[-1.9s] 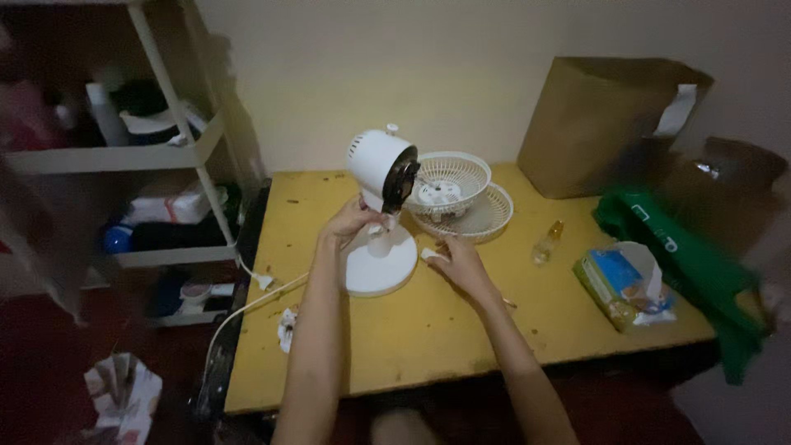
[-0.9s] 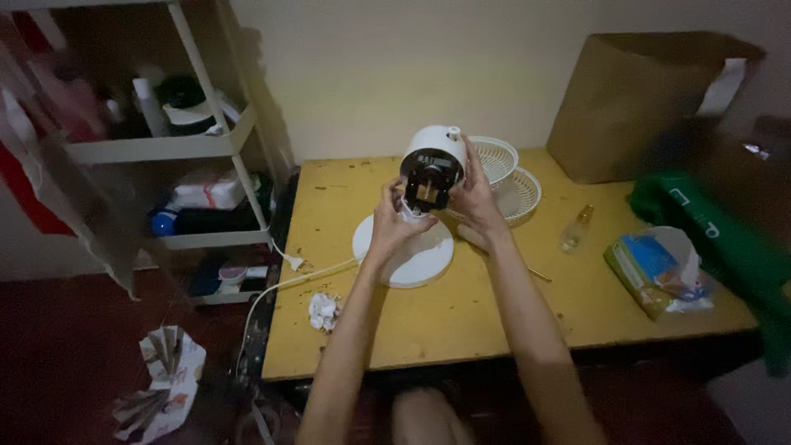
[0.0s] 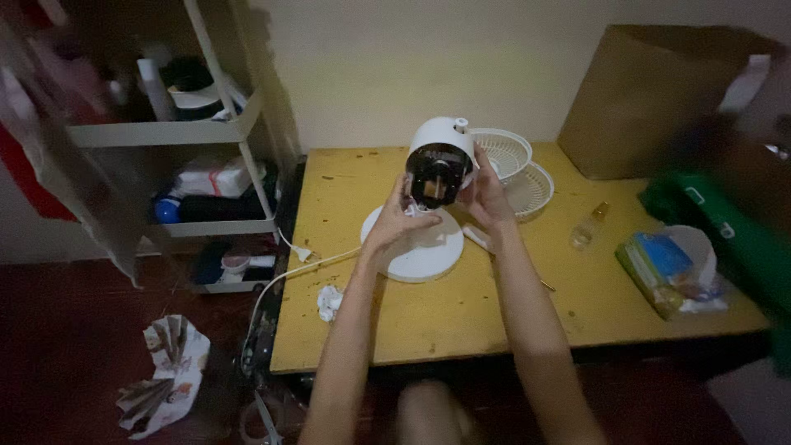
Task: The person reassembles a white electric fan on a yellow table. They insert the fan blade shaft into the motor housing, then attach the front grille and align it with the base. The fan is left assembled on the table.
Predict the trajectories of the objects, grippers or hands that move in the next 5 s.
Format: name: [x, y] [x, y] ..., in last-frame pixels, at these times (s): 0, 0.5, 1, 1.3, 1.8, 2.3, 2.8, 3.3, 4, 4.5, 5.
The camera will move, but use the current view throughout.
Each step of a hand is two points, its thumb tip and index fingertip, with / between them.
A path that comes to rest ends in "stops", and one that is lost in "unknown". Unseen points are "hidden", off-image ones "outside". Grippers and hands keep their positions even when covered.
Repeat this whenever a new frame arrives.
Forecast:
white fan body with motor and base: [430, 200] [416, 198] [414, 199] [419, 203] [415, 202] [418, 199] [425, 199] [415, 191] [408, 193] [408, 192] [418, 195]
left hand: [439, 222]/[417, 169] [423, 211]/[411, 169] [440, 226]/[432, 186] [438, 224]/[432, 193] [437, 221]/[427, 192] [441, 232]/[429, 193] [429, 232]/[417, 217] [434, 242]/[422, 230] [437, 211]/[407, 160] [439, 206]/[412, 163] [442, 214]/[423, 174]
right hand: [482, 156]/[462, 144] [460, 181]/[465, 154] [459, 177]/[451, 164] [469, 192]/[469, 159] [467, 189]/[484, 138] [482, 173]/[463, 160] [417, 205]/[417, 209] [416, 199]/[422, 206] [469, 146]/[455, 136] [484, 196]/[485, 184] [517, 212]/[517, 212]

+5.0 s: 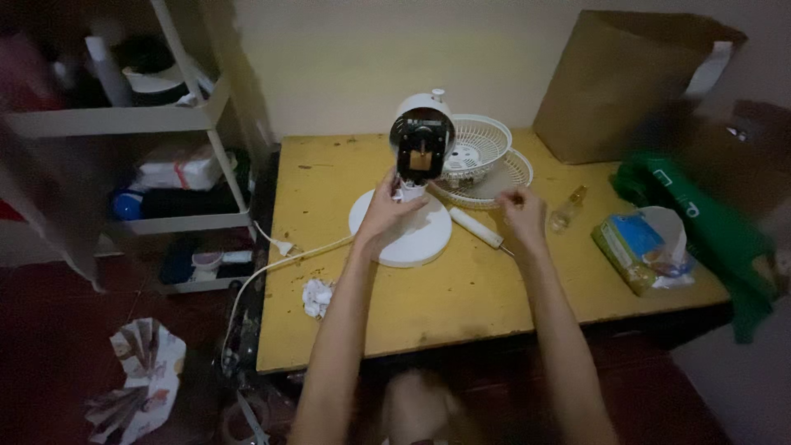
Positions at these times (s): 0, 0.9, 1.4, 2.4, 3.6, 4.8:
white fan body with motor and base: [415, 179] [412, 174] [426, 239] stops
white rear fan grille: [472, 146] [487, 129] [535, 177] [660, 187] [458, 172] [443, 160]
left hand: [429, 199]/[408, 159] [427, 199]/[416, 173] [369, 177]/[378, 201] [525, 212]/[501, 187] [327, 147]/[332, 125] [325, 142]/[330, 121]
right hand: [500, 196]/[500, 196] [529, 138]/[521, 147] [580, 134]/[572, 139] [642, 187]/[635, 169] [524, 158]/[522, 127] [508, 172]/[513, 133]

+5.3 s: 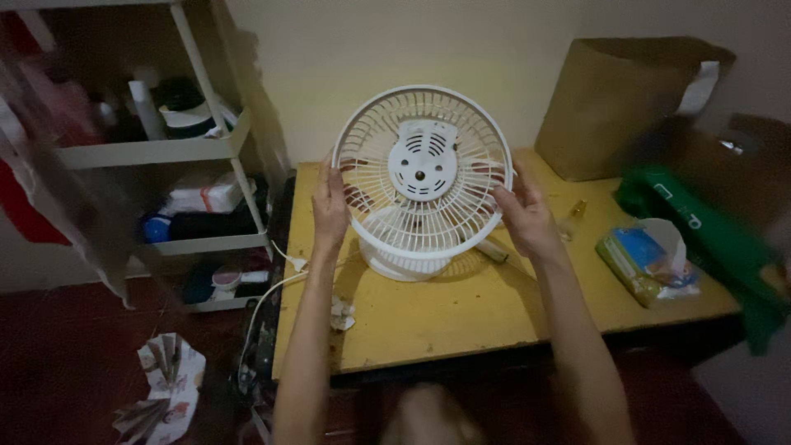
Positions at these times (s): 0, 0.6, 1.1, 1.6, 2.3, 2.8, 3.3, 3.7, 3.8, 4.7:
white rear fan grille: [421, 171] [417, 168] [411, 167] [421, 174] [407, 181] [426, 332] [413, 288] [363, 198] [364, 196] [427, 186]
left hand: [333, 166]/[338, 149] [331, 165]/[336, 146] [324, 162]/[329, 146] [335, 175]/[335, 153] [307, 184]/[315, 167] [322, 230]/[348, 240] [332, 255]/[345, 246] [298, 244]/[295, 209] [300, 241]/[294, 205] [366, 228]/[347, 190]
right hand: [496, 188]/[500, 152] [490, 191]/[497, 157] [485, 199]/[494, 160] [502, 189]/[504, 154] [514, 178]/[497, 154] [427, 233]/[411, 226] [475, 201]/[452, 218] [459, 206]/[445, 188] [452, 209]/[450, 181] [507, 215]/[509, 177]

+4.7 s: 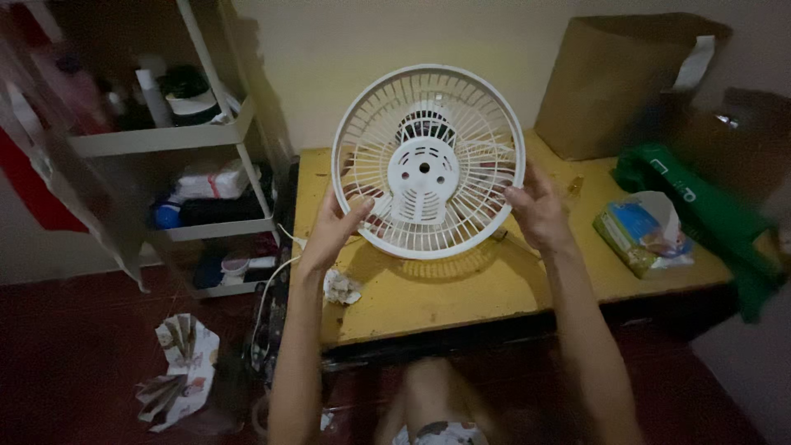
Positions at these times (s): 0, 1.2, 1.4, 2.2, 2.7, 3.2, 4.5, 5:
white fan body with motor and base: [420, 179] [420, 179] [420, 179] [420, 179] [413, 187] [407, 190] [397, 189] [393, 189]
white rear fan grille: [426, 162] [421, 145] [424, 143] [429, 145] [440, 141] [438, 147] [454, 145] [449, 142]
left hand: [369, 203]/[350, 168] [365, 173]/[360, 151] [368, 174]/[363, 154] [362, 180]/[383, 169] [388, 196]/[401, 179] [396, 143]/[421, 138] [396, 168]/[421, 164] [394, 167]/[418, 162]
right hand: [504, 188]/[507, 152] [486, 183]/[496, 138] [488, 182]/[499, 139] [493, 178]/[503, 142] [517, 145]/[507, 134] stops

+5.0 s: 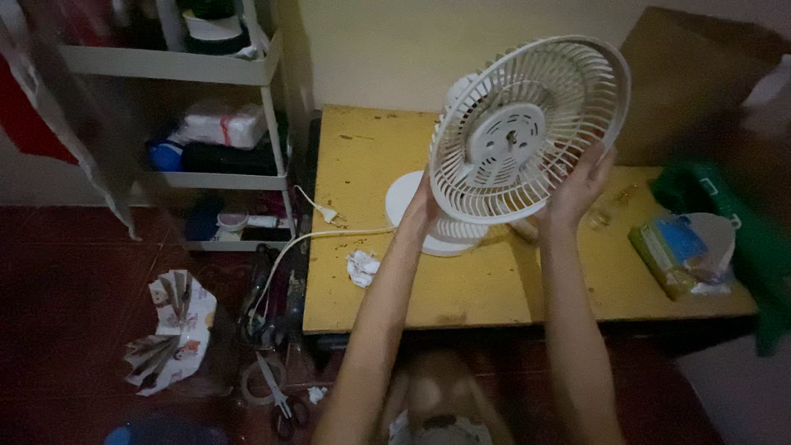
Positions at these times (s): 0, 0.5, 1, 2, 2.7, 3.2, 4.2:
white fan body with motor and base: [457, 176] [456, 176] [460, 184] [460, 182] [469, 188] stops
white rear fan grille: [523, 131] [523, 135] [515, 136] [518, 132] [510, 138] [508, 129] [500, 132]
left hand: [444, 146]/[468, 145] [441, 149]/[464, 147] [442, 161]/[460, 158] [447, 167]/[458, 161] [456, 180]/[450, 127] [449, 150]/[439, 124] [404, 129]/[426, 126]
right hand: [601, 145]/[592, 131] [595, 148]/[590, 135] [597, 146]/[588, 137] [599, 135]/[592, 130] [574, 146]/[554, 134] [548, 151]/[573, 137] [500, 144]/[517, 134]

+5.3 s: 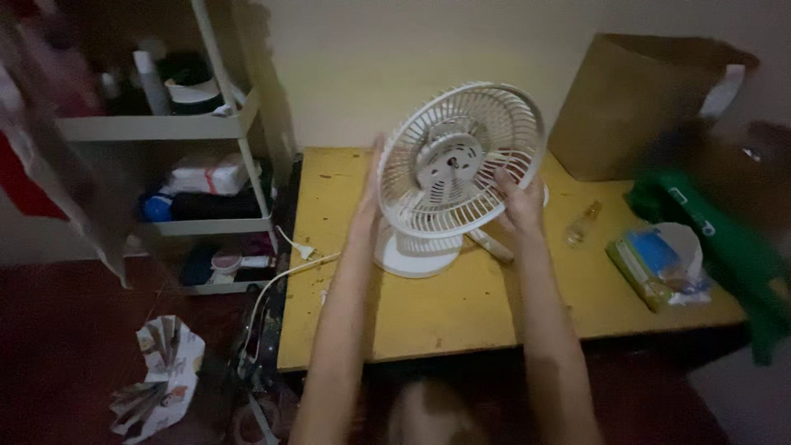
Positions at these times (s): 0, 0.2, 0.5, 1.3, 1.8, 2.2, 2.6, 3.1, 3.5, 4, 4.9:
white fan body with motor and base: [426, 208] [428, 195] [417, 185] stops
white rear fan grille: [460, 159] [467, 153] [481, 154] [504, 152] [504, 146] [495, 148] [491, 149] [502, 146] [503, 145] [513, 148] [510, 150]
left hand: [377, 138]/[417, 139] [416, 139]/[434, 140] [409, 139]/[412, 134] [415, 147]/[413, 143] [416, 151]/[405, 139] [412, 148]/[405, 140] [418, 153]/[409, 145] [410, 150]/[405, 138] [417, 155]/[407, 145] [430, 158]/[410, 149] [427, 158]/[410, 145]
right hand: [499, 171]/[505, 155] [498, 161]/[505, 146] [489, 154]/[496, 135] [493, 142]/[487, 138] [494, 139]/[489, 134] [500, 140]/[499, 128] [493, 154]/[502, 130] [502, 137]/[498, 129] [497, 134]/[497, 123] [499, 136]/[495, 128] [509, 136]/[501, 131]

